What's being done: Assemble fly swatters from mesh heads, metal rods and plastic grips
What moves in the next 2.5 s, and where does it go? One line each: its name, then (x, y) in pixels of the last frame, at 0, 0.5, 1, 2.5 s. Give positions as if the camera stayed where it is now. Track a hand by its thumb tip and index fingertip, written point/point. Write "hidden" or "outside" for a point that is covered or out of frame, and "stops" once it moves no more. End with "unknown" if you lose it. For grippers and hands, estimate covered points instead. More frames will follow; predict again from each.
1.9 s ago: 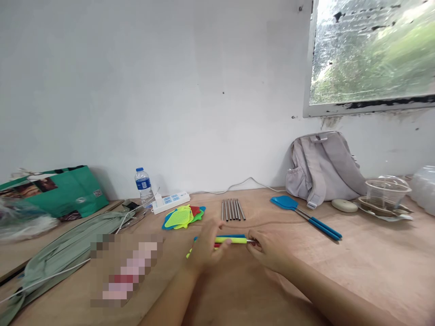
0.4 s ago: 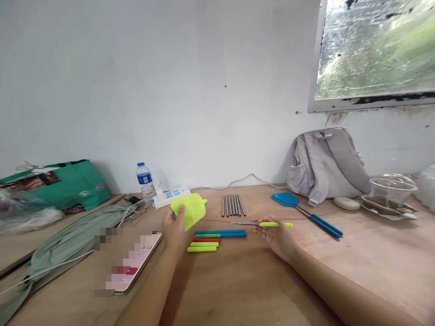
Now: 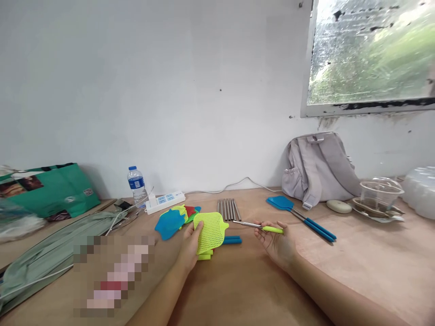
yellow mesh swatter head: (209, 231) (210, 235) (213, 243) (179, 223)
metal rod with yellow grip: (262, 227) (261, 234) (265, 239) (229, 253)
left hand: (205, 222)/(205, 221) (207, 225)/(204, 223) (216, 238)/(210, 235) (200, 220)/(203, 234)
right hand: (276, 222)/(267, 226) (271, 225)/(263, 230) (272, 226)/(266, 234) (235, 264)/(235, 256)

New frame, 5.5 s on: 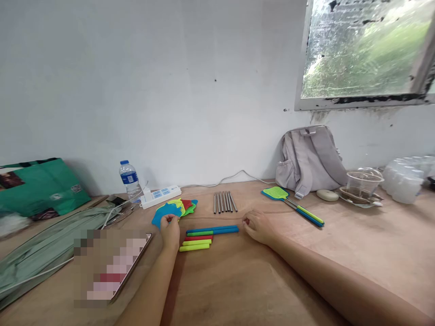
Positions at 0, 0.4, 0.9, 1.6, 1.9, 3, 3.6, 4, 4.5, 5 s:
metal rod: (234, 201) (234, 201) (244, 199) (270, 203) (278, 223) (264, 224) (267, 222) (269, 228) (258, 232) (248, 231)
blue plastic grip: (226, 231) (226, 231) (226, 231) (229, 231) (230, 232) (230, 233) (232, 232) (239, 240) (237, 240) (225, 238)
left hand: (177, 215)/(174, 217) (203, 225)/(207, 225) (222, 239)/(228, 237) (222, 238)/(230, 233) (223, 236)/(231, 232) (224, 235)/(231, 233) (231, 237)/(234, 235) (241, 246)/(239, 244) (242, 243)/(238, 246) (232, 239)/(226, 242)
right hand: (245, 224)/(243, 225) (237, 213)/(237, 210) (250, 200)/(251, 207) (257, 209)/(257, 212) (252, 228)/(251, 226) (252, 224)/(250, 227) (254, 221)/(252, 223) (255, 228)/(258, 231) (241, 231)/(246, 239) (249, 221)/(261, 233)

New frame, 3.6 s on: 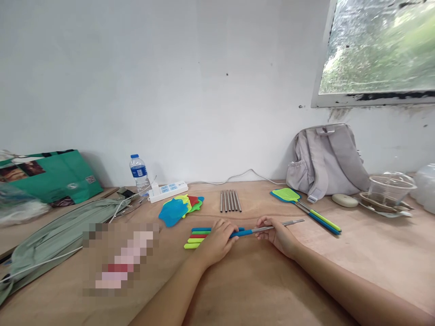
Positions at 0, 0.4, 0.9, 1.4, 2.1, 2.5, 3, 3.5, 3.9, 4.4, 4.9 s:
metal rod: (279, 225) (281, 233) (269, 236) (256, 234) (258, 232) (253, 237) (259, 244) (258, 239) (258, 234) (258, 228) (260, 221)
blue plastic grip: (240, 234) (247, 242) (246, 242) (233, 239) (237, 239) (236, 240) (248, 248) (250, 250) (249, 248) (240, 225) (273, 205)
left hand: (238, 237)/(241, 236) (249, 248)/(247, 246) (250, 245)/(245, 249) (240, 240)/(232, 243) (244, 241)/(236, 244) (240, 243)/(235, 245) (251, 250)/(245, 253) (251, 251)/(247, 255) (252, 249)/(249, 250) (184, 212)/(188, 202) (181, 219)/(182, 208)
right hand: (263, 223)/(260, 225) (264, 231)/(268, 234) (249, 232)/(254, 242) (257, 223)/(270, 236) (258, 222)/(271, 238) (259, 242)/(255, 241) (257, 247)/(256, 251) (254, 248)/(255, 252) (254, 248)/(253, 251) (257, 231)/(256, 230) (264, 212)/(265, 215)

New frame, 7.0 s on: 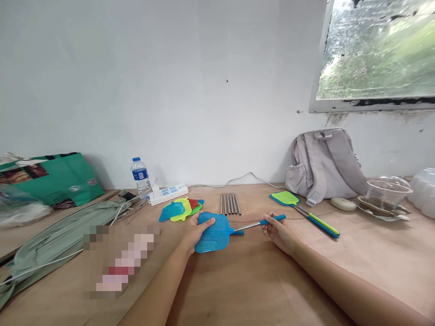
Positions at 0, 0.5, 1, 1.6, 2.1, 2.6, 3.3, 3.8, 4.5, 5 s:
metal rod: (251, 225) (248, 223) (248, 226) (240, 221) (260, 211) (306, 207) stops
blue plastic grip: (273, 220) (273, 222) (273, 224) (263, 218) (279, 211) (321, 214) (327, 220) stops
blue mesh swatter head: (213, 232) (212, 230) (212, 230) (207, 228) (230, 209) (285, 196) stops
metal rod: (238, 204) (238, 204) (238, 204) (238, 204) (238, 204) (238, 204) (238, 204) (238, 204) (271, 188) (278, 217)
blue plastic grip: (237, 233) (237, 233) (237, 233) (237, 233) (237, 233) (237, 233) (237, 233) (231, 232) (233, 220) (231, 223)
left hand: (216, 219)/(212, 213) (214, 215)/(207, 211) (213, 217)/(206, 212) (208, 214)/(202, 210) (198, 208)/(197, 205) (193, 211)/(189, 210) (187, 212)/(184, 212) (224, 234)/(228, 228) (227, 227)/(231, 222) (227, 228)/(232, 225)
right hand: (265, 215)/(269, 219) (267, 220)/(270, 223) (265, 224)/(269, 226) (269, 221)/(270, 217) (283, 215)/(276, 214) (323, 212)/(327, 218) (265, 226)/(259, 226) (239, 213)/(241, 212) (274, 193)/(268, 203) (262, 216)/(260, 217)

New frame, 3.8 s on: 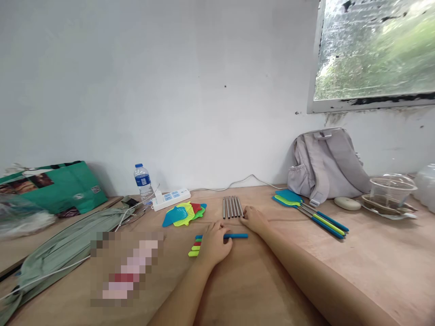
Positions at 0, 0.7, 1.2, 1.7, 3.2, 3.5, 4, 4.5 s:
metal rod: (241, 206) (274, 190) (281, 219) (283, 231) (274, 237) (281, 243) (282, 244) (279, 229)
blue plastic grip: (235, 235) (236, 224) (234, 227) (239, 228) (249, 240) (254, 246) (253, 245) (254, 230)
left hand: (228, 238)/(232, 232) (231, 231)/(235, 226) (231, 232)/(236, 228) (230, 234)/(237, 230) (246, 247)/(240, 249) (252, 253)/(245, 255) (254, 252)/(247, 251) (186, 224)/(194, 211)
right hand: (242, 216)/(245, 215) (277, 195)/(271, 205) (265, 219)/(263, 220) (259, 228)/(265, 227) (264, 233)/(267, 244) (265, 240)/(270, 252) (264, 240)/(267, 251) (263, 226)/(267, 232)

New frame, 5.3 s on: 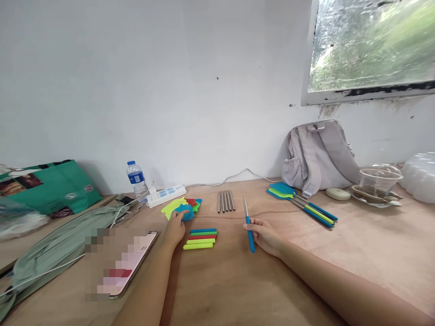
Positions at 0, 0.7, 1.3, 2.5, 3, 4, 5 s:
metal rod: (246, 211) (236, 215) (238, 215) (240, 214) (243, 217) (235, 208) (220, 241)
blue plastic grip: (251, 236) (257, 223) (259, 220) (261, 219) (264, 218) (255, 220) (239, 245)
blue mesh swatter head: (184, 213) (200, 212) (205, 215) (206, 217) (207, 218) (206, 187) (177, 230)
left hand: (180, 223)/(189, 211) (191, 206)/(190, 206) (196, 207)/(195, 207) (199, 208)/(197, 208) (209, 216)/(201, 205) (200, 216)/(204, 205) (214, 222)/(202, 237)
right hand: (244, 226)/(252, 227) (251, 223)/(245, 219) (252, 221)/(248, 218) (254, 219)/(250, 218) (258, 220)/(254, 217) (250, 222)/(243, 219) (229, 245)/(235, 260)

